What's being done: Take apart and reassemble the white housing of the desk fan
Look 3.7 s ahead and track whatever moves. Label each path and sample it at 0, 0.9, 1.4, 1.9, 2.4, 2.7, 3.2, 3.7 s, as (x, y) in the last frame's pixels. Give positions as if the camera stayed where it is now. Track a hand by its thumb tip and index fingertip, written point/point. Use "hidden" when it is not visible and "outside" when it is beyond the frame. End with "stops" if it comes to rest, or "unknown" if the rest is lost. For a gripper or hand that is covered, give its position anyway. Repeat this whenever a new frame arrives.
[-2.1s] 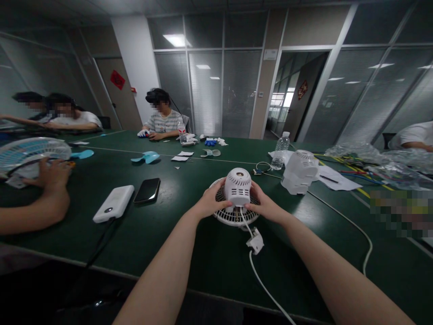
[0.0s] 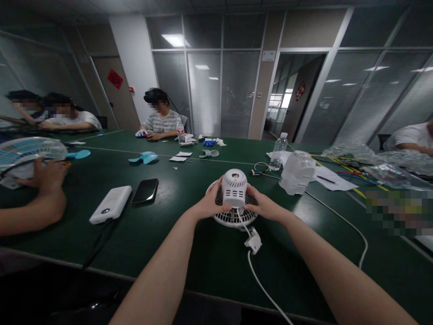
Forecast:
left hand: (230, 209)/(225, 176) (230, 209)/(223, 176) (219, 190)/(223, 185) (221, 193)/(220, 197) (230, 199)/(227, 179) (230, 200)/(226, 181) (226, 196)/(223, 178) (220, 195)/(221, 181)
right hand: (244, 207)/(241, 184) (241, 211)/(242, 183) (255, 193)/(251, 178) (242, 201)/(251, 179) (245, 204)/(249, 183) (247, 207)/(249, 181) (245, 204)/(252, 180) (259, 197)/(252, 188)

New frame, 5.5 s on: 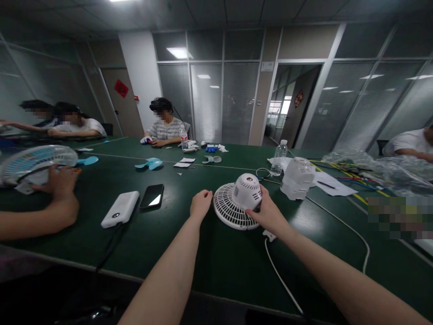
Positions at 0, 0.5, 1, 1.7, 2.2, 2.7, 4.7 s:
white desk fan body with grille and motor: (237, 208) (280, 217) (332, 229) (326, 228) (326, 228) (326, 228) hidden
white vented motor housing: (247, 191) (294, 203) (353, 217) (362, 188) (306, 158) (299, 163) (233, 154)

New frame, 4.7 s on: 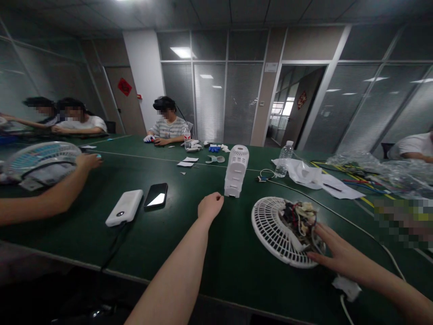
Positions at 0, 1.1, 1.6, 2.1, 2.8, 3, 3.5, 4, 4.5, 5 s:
white desk fan body with grille and motor: hidden (237, 211) (237, 209) (238, 209) (240, 211) (240, 211) (241, 215) (244, 216) (244, 216) (243, 222)
white vented motor housing: (239, 156) (239, 156) (239, 156) (239, 153) (258, 184) (261, 184) (259, 185) (256, 182) (254, 180) (245, 198)
left hand: (223, 196)/(222, 201) (222, 191)/(222, 189) (223, 192)/(222, 189) (222, 192)/(221, 189) (225, 193)/(224, 188) (226, 194)/(226, 190) (225, 190)/(225, 187) (235, 193)/(238, 179) (229, 185)/(236, 178) (227, 183)/(234, 187)

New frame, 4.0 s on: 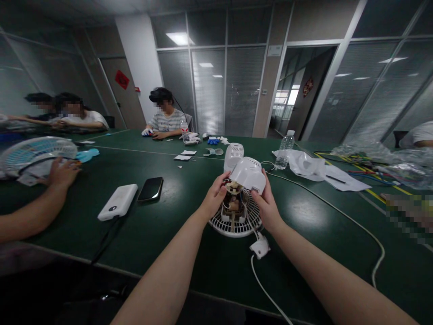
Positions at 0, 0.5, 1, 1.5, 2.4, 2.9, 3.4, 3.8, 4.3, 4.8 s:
white vented motor housing: (248, 174) (246, 172) (236, 192) (236, 193) (237, 181) (238, 182) (238, 181) (238, 182) stops
left hand: (225, 186)/(230, 172) (220, 178)/(229, 171) (218, 176)/(227, 180) (220, 181)/(223, 188) (223, 184)/(227, 182) (226, 184)/(225, 175) (235, 200)/(227, 174) (233, 200)/(227, 175) (234, 203)/(228, 175) (234, 205)/(227, 176)
right hand: (253, 189)/(263, 169) (253, 184)/(261, 168) (253, 189)/(252, 175) (244, 221)/(244, 179) (244, 215)/(251, 222) (248, 211)/(254, 218) unknown

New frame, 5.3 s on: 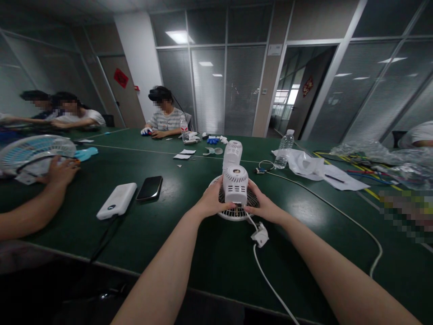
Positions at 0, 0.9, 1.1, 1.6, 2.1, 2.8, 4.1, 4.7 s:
right hand: (245, 207)/(247, 178) (240, 201)/(247, 176) (241, 201)/(247, 177) (242, 200)/(247, 179) (242, 200)/(249, 177) (244, 198)/(249, 176) (243, 200)/(247, 178) (242, 204)/(248, 179)

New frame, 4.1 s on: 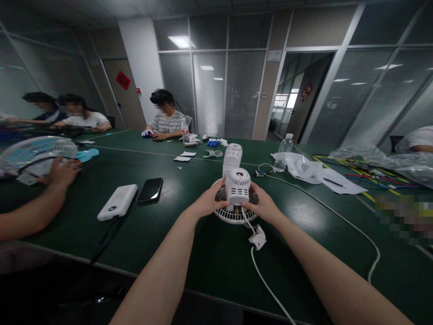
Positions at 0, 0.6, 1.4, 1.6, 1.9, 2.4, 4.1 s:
white desk fan body with grille and motor: (235, 206) (237, 207) (236, 206) (235, 203) (235, 204) (233, 210) (361, 242)
white vented motor housing: (238, 186) (239, 187) (238, 188) (243, 187) (243, 186) (243, 191) (392, 176)
left hand: (228, 203)/(226, 178) (232, 205)/(229, 179) (221, 189)/(223, 185) (221, 188)/(219, 195) (221, 188)/(219, 197) (213, 182)/(212, 191) (211, 191)/(212, 194)
right hand: (242, 203)/(246, 181) (241, 206)/(248, 182) (254, 191)/(257, 179) (244, 199)/(256, 178) (242, 203)/(254, 178) (248, 208)/(251, 182) (385, 184)/(430, 171)

